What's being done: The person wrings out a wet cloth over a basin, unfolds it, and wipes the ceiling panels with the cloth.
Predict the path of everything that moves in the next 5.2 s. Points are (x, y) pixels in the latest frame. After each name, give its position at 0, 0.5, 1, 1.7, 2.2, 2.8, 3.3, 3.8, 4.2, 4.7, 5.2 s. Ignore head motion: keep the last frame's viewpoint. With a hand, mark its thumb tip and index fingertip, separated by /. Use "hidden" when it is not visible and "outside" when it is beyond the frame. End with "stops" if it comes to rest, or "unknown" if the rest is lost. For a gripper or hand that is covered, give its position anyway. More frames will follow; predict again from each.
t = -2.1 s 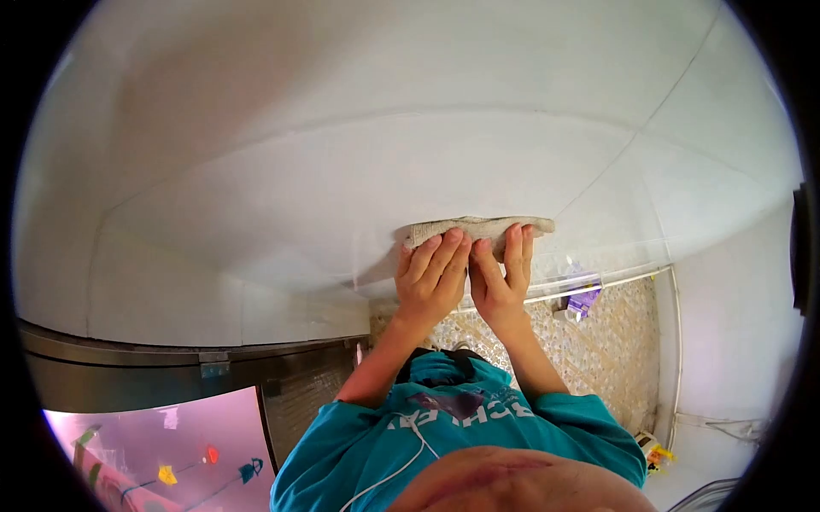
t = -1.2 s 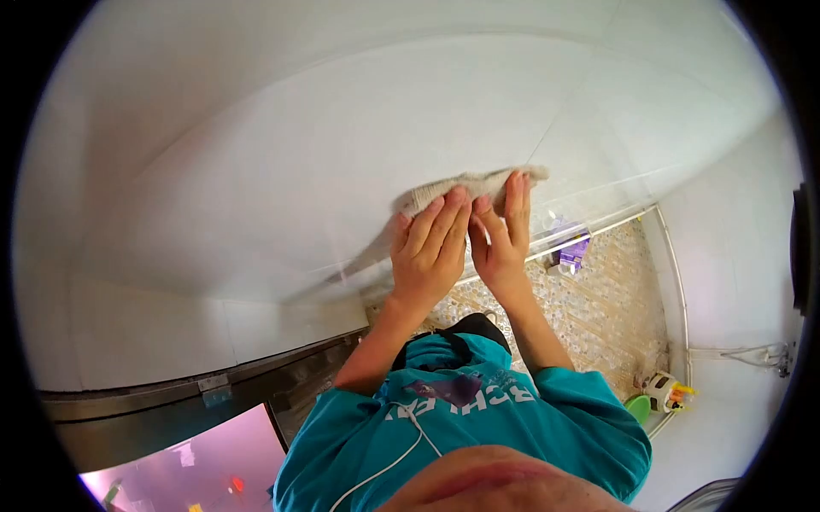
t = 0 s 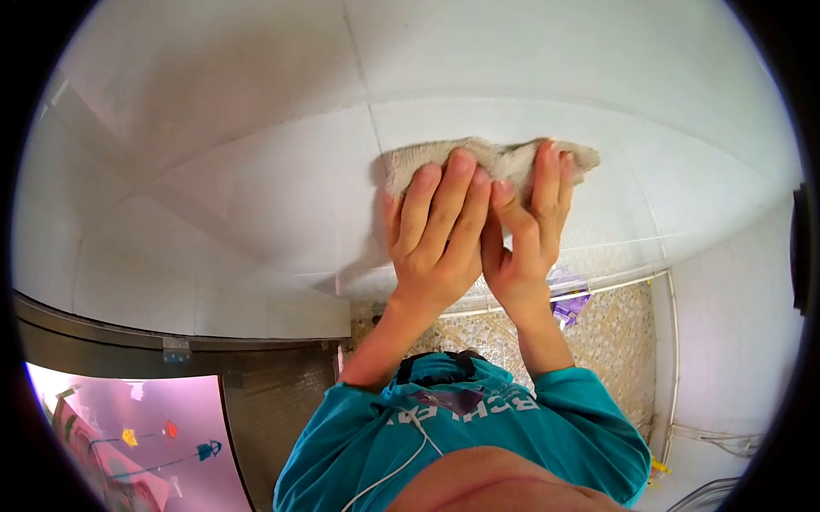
beige cleaning cloth: (489, 163) (485, 239) (477, 236) (483, 228) (483, 232) (536, 183) (514, 224) (487, 229) (480, 207) (520, 205) (560, 197)
left hand: (479, 207)/(480, 173) (470, 265)/(476, 247) (467, 254)/(468, 235) (470, 260)/(472, 235) (471, 262)/(472, 238) (523, 231)/(517, 186) (501, 256)/(501, 227) (474, 259)/(467, 232) (469, 260)/(455, 221) (512, 243)/(507, 210) (542, 230)/(550, 208)
right hand: (494, 199)/(494, 180) (485, 261)/(489, 247) (481, 257)/(482, 242) (489, 256)/(483, 234) (492, 256)/(484, 237) (537, 226)/(543, 194) (517, 255)/(519, 231) (491, 258)/(487, 236) (486, 250)/(484, 211) (519, 238)/(524, 209) (572, 223)/(571, 204)

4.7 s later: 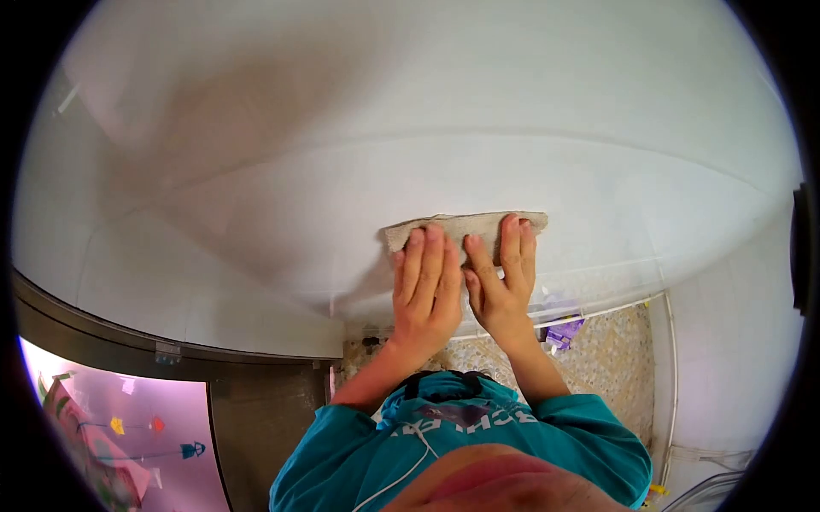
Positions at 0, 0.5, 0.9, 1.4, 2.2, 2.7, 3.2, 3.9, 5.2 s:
beige cleaning cloth: (465, 232) (510, 223) (552, 181) (550, 200) (541, 223) (534, 257) (616, 176) (618, 212) (637, 220)
left hand: (458, 269)/(450, 237) (493, 256)/(500, 234) (533, 225)/(541, 192) (535, 236)/(540, 205) (526, 255)/(530, 227) (522, 277)/(526, 258) (607, 218)/(611, 185) (601, 245)/(607, 216) (624, 249)/(632, 226)
right hand: (466, 264)/(467, 236) (526, 248)/(518, 229) (558, 216)/(558, 192) (552, 226)/(555, 203) (548, 248)/(544, 227) (543, 281)/(540, 262) (612, 214)/(628, 183) (620, 236)/(628, 215) (635, 244)/(647, 227)

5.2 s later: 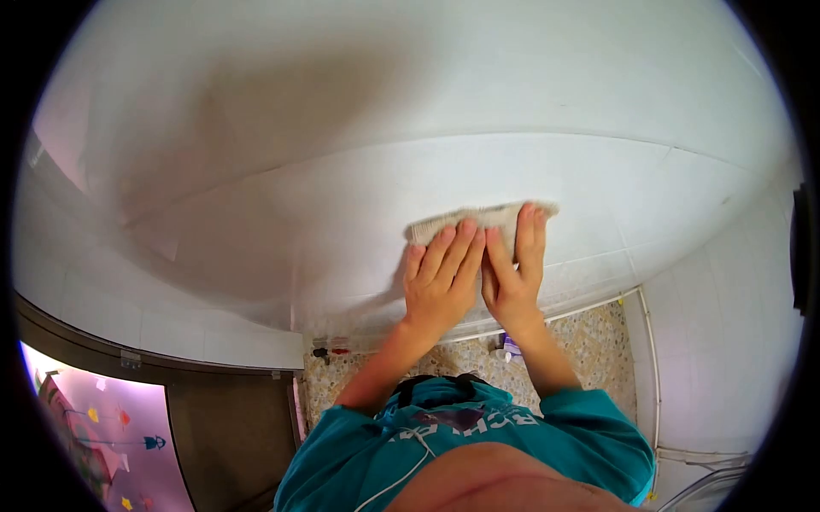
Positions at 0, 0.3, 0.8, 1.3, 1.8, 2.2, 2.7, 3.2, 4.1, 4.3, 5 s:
beige cleaning cloth: (483, 221) (486, 238) (521, 194) (501, 247) (558, 169) (532, 246) (614, 165) (551, 250) (552, 230) (550, 246) (612, 222)
left hand: (469, 258)/(476, 230) (473, 268)/(480, 243) (506, 231)/(513, 202) (491, 272)/(496, 251) (541, 219)/(554, 181) (521, 271)/(529, 249) (603, 208)/(610, 176) (544, 267)/(547, 256) (535, 260)/(547, 235) (541, 272)/(547, 249) (601, 244)/(607, 228)
right hand: (488, 251)/(489, 229) (490, 262)/(488, 240) (525, 224)/(531, 196) (508, 272)/(507, 249) (566, 205)/(567, 172) (536, 263)/(536, 246) (615, 195)/(624, 167) (556, 272)/(557, 252) (553, 256)/(556, 231) (552, 266)/(557, 243) (615, 248)/(617, 226)

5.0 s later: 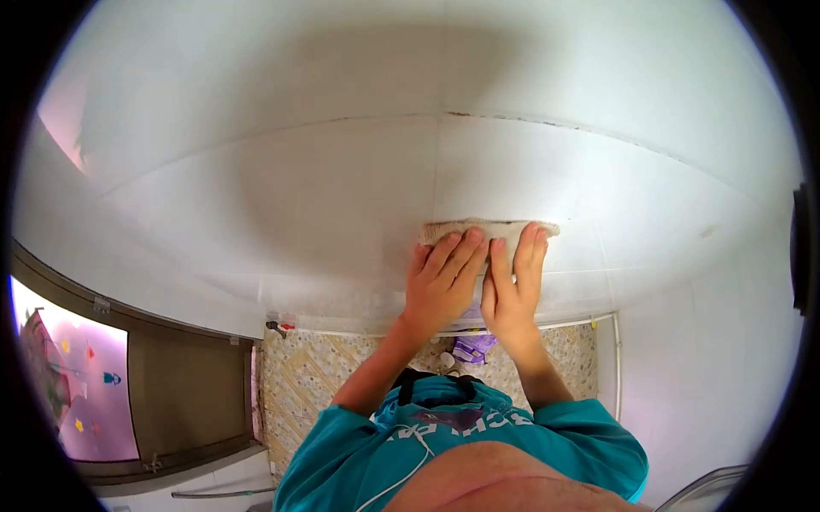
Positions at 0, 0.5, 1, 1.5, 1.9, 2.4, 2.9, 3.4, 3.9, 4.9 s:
beige cleaning cloth: (491, 234) (548, 160) (510, 229) (562, 198) (549, 236) (562, 240) (655, 173) (565, 248) (560, 245) (600, 251)
left hand: (471, 261)/(480, 240) (532, 216)/(545, 179) (493, 264)/(506, 240) (546, 234)/(554, 207) (537, 262)/(547, 245) (547, 270)/(557, 249) (637, 218)/(651, 193) (552, 267)/(560, 252) (538, 268)/(549, 256) (584, 274)/(593, 258)
right hand: (494, 268)/(490, 240) (547, 210)/(559, 164) (508, 260)/(520, 230) (569, 237)/(579, 203) (548, 260)/(555, 236) (563, 268)/(571, 241) (653, 212)/(671, 178) (565, 273)/(572, 250) (558, 271)/(565, 244) (600, 275)/(607, 254)

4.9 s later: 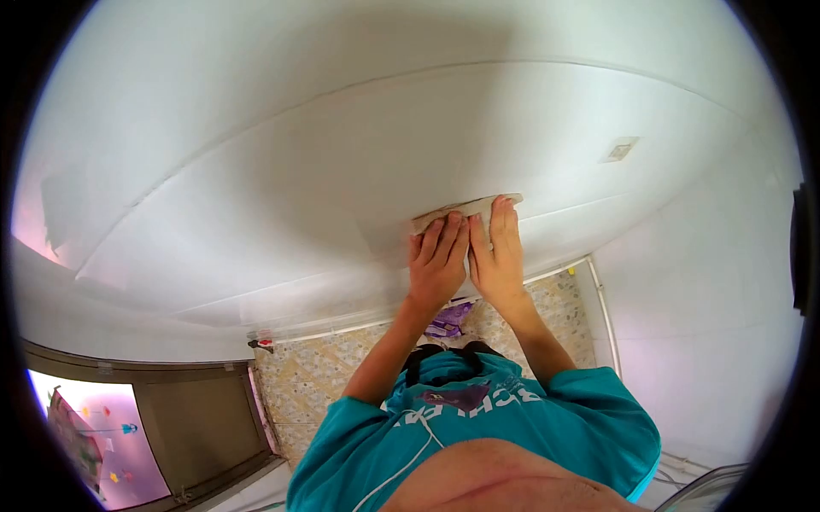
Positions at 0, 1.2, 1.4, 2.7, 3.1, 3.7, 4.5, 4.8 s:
beige cleaning cloth: (468, 211) (490, 183) (489, 144) (582, 106) (540, 195) (541, 191) (577, 185) (600, 179)
left hand: (457, 242)/(462, 222) (491, 218)/(496, 192) (474, 194)/(479, 160) (579, 153)/(583, 121) (535, 224)/(539, 202) (531, 217)/(536, 198) (571, 215)/(576, 191) (593, 206)/(595, 183)
right hand: (476, 239)/(471, 214) (509, 221)/(505, 186) (500, 186)/(494, 144) (584, 148)/(592, 114) (544, 226)/(547, 199) (549, 222)/(549, 194) (588, 211)/(587, 187) (609, 202)/(611, 181)

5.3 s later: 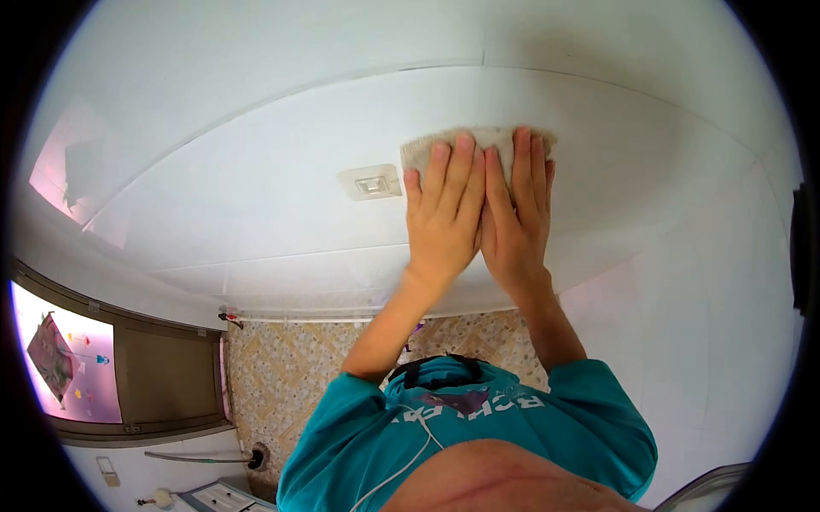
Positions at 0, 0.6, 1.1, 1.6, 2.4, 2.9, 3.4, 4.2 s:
beige cleaning cloth: (479, 147) (470, 187) (484, 203) (567, 98) (589, 114) (527, 203) (509, 203) (588, 210)
left hand: (480, 194)/(472, 151) (467, 224)/(460, 192) (482, 239)/(478, 208) (564, 155)/(559, 104) (588, 161)/(579, 115) (524, 228)/(518, 205) (506, 230)/(499, 206) (585, 232)/(584, 210)
right hand: (485, 189)/(486, 152) (473, 223)/(474, 193) (487, 234)/(491, 206) (577, 151)/(582, 105) (594, 160)/(598, 119) (534, 237)/(534, 210) (521, 236)/(517, 210) (596, 232)/(594, 214)

